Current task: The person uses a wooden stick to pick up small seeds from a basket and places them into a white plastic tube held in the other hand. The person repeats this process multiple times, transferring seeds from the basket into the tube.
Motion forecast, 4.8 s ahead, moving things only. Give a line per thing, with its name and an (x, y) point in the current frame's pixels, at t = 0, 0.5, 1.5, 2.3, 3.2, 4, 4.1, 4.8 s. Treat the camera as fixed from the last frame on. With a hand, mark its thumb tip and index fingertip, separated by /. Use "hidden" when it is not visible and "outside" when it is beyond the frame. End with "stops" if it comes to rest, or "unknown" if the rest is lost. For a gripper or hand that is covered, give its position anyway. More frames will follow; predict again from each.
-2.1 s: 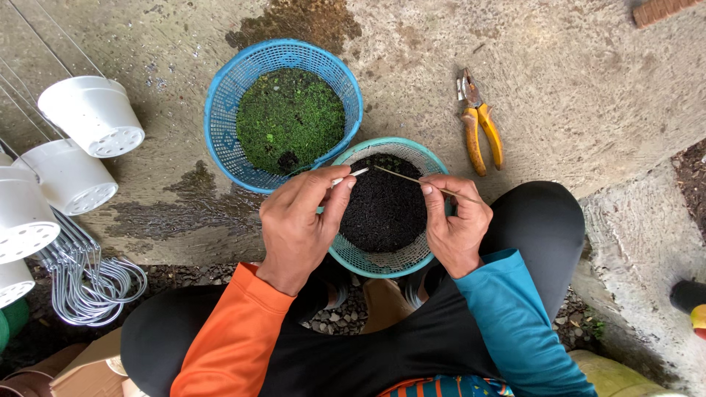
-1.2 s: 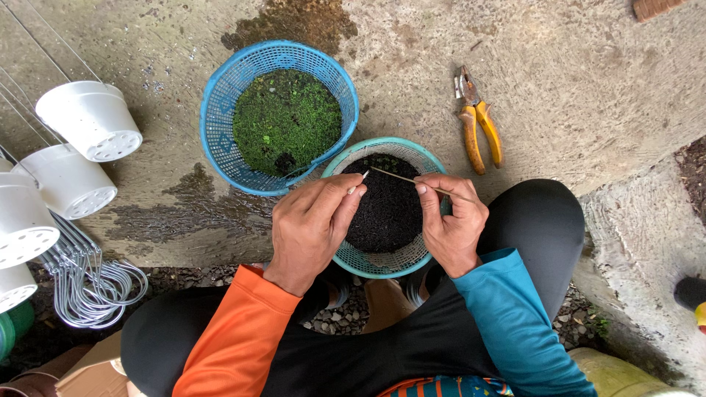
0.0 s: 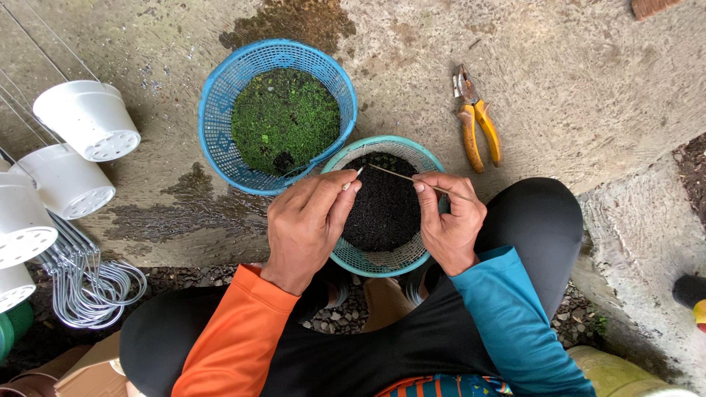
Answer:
short white pointed plastic tube: (353, 179) (356, 177) (347, 178) (332, 174) (196, 138) (211, 139) (215, 140) (233, 142)
long thin wooden stick: (419, 182) (417, 183) (416, 185) (425, 183) (333, 110) (317, 125) stops
left hand: (357, 186)/(350, 174) (359, 189)/(352, 178) (351, 183)/(345, 175) (328, 179)/(321, 170) (182, 132)/(174, 126) (207, 135)/(197, 128) (213, 138)/(201, 131) (234, 141)/(223, 134)
right hand: (418, 181)/(423, 178) (413, 183)/(417, 179) (411, 183)/(417, 181) (428, 184)/(433, 178) (337, 108)/(338, 100) (316, 126)/(316, 119) stops

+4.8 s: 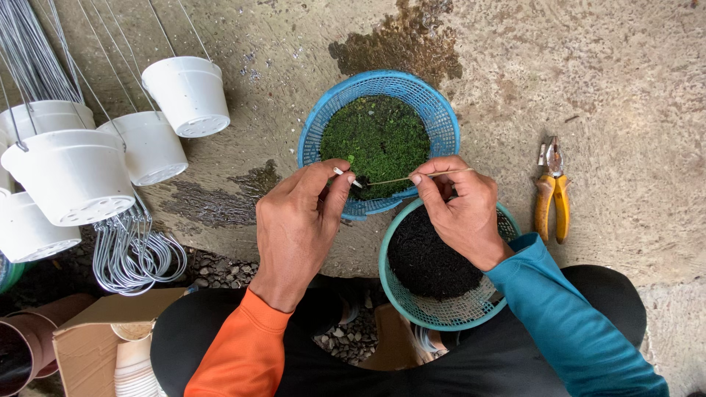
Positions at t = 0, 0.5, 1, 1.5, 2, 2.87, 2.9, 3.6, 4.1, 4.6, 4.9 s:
short white pointed plastic tube: (347, 178) (350, 177) (353, 177) (353, 179) (343, 178) (404, 225) (407, 228) (433, 230) stops
long thin wooden stick: (419, 176) (417, 176) (418, 177) (417, 175) (428, 164) (510, 219) (510, 219) (495, 214) (494, 214) (496, 216) (500, 214)
left hand: (349, 177)/(341, 167) (352, 176)/(344, 167) (355, 177)/(347, 167) (356, 179)/(348, 167) (343, 177)/(335, 167) (395, 219)/(390, 210) (399, 223)/(395, 214) (430, 230)/(426, 218) (435, 229)/(429, 219) stops
right hand: (418, 175)/(421, 171) (415, 176)/(418, 171) (415, 178)/(416, 173) (417, 174)/(419, 167) (431, 163)/(433, 158) (521, 218)/(528, 216) (517, 219)/(525, 217) (499, 213)/(508, 210) stops

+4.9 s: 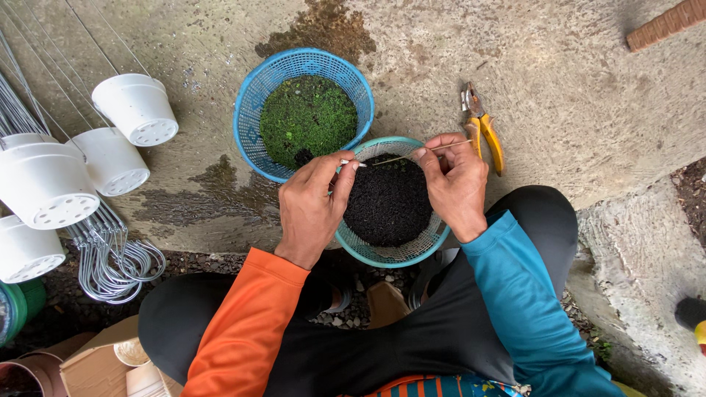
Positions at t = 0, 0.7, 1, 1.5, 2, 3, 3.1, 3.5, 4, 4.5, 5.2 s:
left hand: (353, 164)/(347, 159) (354, 165)/(346, 161) (352, 165)/(344, 162) (352, 166)/(344, 161) (353, 165)/(345, 162) (355, 165)/(350, 161) (355, 165)/(350, 163) (356, 164)/(349, 162) (355, 164)/(347, 162) (341, 158)/(336, 151) (336, 160)/(331, 151)
right hand: (422, 151)/(429, 146) (421, 150)/(426, 146) (421, 149)/(427, 145) (422, 149)/(427, 145) (420, 150)/(425, 148) (418, 148)/(424, 149) (418, 148)/(424, 149) (420, 149)/(427, 149) (422, 149)/(426, 149) (438, 147)/(437, 150) (435, 145)/(436, 147)

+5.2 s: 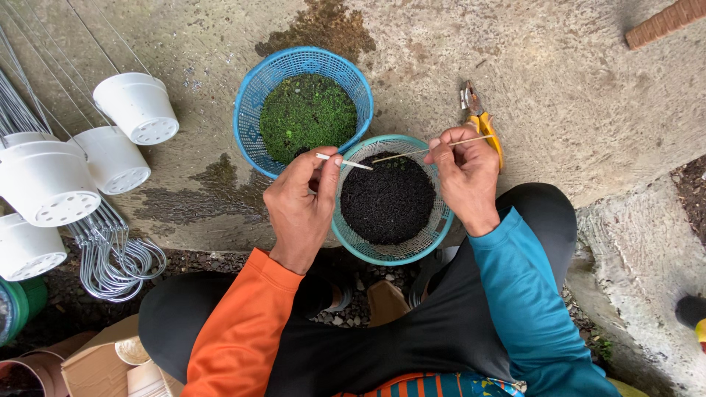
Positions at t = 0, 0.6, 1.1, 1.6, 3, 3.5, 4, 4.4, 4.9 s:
short white pointed plastic tube: (344, 162) (327, 159) (313, 162) (204, 140) (253, 123) (256, 126) (258, 125) (257, 124) (243, 119)
long thin wooden stick: (431, 149) (439, 142) (461, 136) (359, 97) (324, 116) (325, 116) (328, 115) (327, 114) (335, 101)
left hand: (337, 159)/(332, 150) (320, 158)/(314, 150) (293, 161)/(294, 153) (186, 134)/(182, 133) (256, 123)/(247, 114) (259, 124)/(250, 116) (262, 125)/(253, 116) (261, 124)/(254, 115) (243, 120)/(237, 115)
right hand: (436, 143)/(438, 146) (442, 138)/(439, 139) (485, 119)/(468, 129) (357, 102)/(356, 94) (323, 119)/(326, 111) (322, 118)/(326, 111) (324, 118)/(328, 110) (326, 116)/(329, 110) (336, 102)/(336, 95)

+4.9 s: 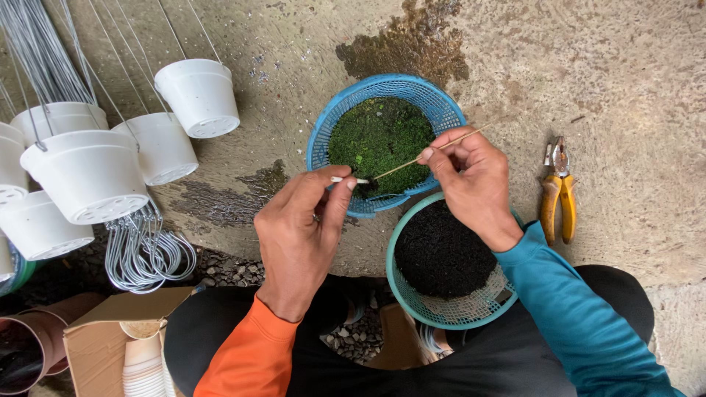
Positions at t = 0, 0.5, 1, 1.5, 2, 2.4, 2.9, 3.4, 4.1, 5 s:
short white pointed plastic tube: (350, 180) (358, 184) (419, 242) (452, 239) stops
long thin wooden stick: (431, 151) (506, 158) (517, 220) (510, 219) (505, 219) (507, 219) (503, 218) (502, 217) (508, 218) (509, 219)
left hand: (350, 182)/(343, 173) (344, 180)/(337, 173) (413, 239)/(409, 228) (450, 241)/(447, 234) (458, 240)/(455, 233) (456, 241)/(453, 236) (456, 243)/(451, 237) (462, 245)/(457, 240) (459, 242)/(453, 235) (456, 243)/(451, 237)
right hand: (431, 152)/(434, 145) (513, 156)/(519, 152) (521, 220)/(529, 215) (506, 216)/(514, 215) (502, 217)/(510, 217) (502, 214)/(512, 213) stops

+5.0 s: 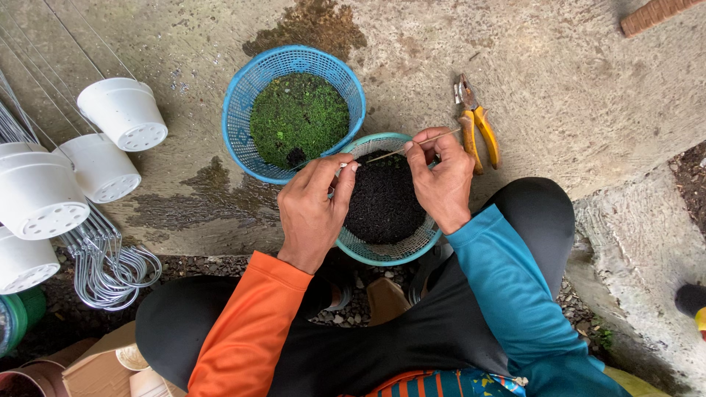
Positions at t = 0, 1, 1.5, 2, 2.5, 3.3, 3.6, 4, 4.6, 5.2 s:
short white pointed plastic tube: (351, 164) (347, 164) (347, 164) (343, 161) (355, 171) (344, 167) (345, 167) (346, 167) (336, 163) (222, 120)
long thin wooden stick: (414, 146) (414, 143) (413, 143) (423, 141) (422, 146) (414, 145) (413, 145) (413, 145) (439, 131) (340, 93)
left hand: (353, 166)/(347, 162) (349, 165)/(342, 161) (349, 165)/(342, 161) (345, 163)/(337, 161) (354, 173)/(349, 167) (343, 167)/(336, 162) (344, 167)/(339, 161) (344, 168)/(339, 162) (331, 164)/(326, 158) (215, 120)/(207, 114)
right hand: (410, 142)/(417, 140) (411, 141)/(416, 139) (409, 141)/(415, 139) (423, 139)/(427, 133) (421, 143)/(424, 138) (412, 141)/(417, 137) (411, 141)/(417, 137) (410, 142)/(416, 138) (452, 126)/(454, 121) (338, 93)/(340, 86)

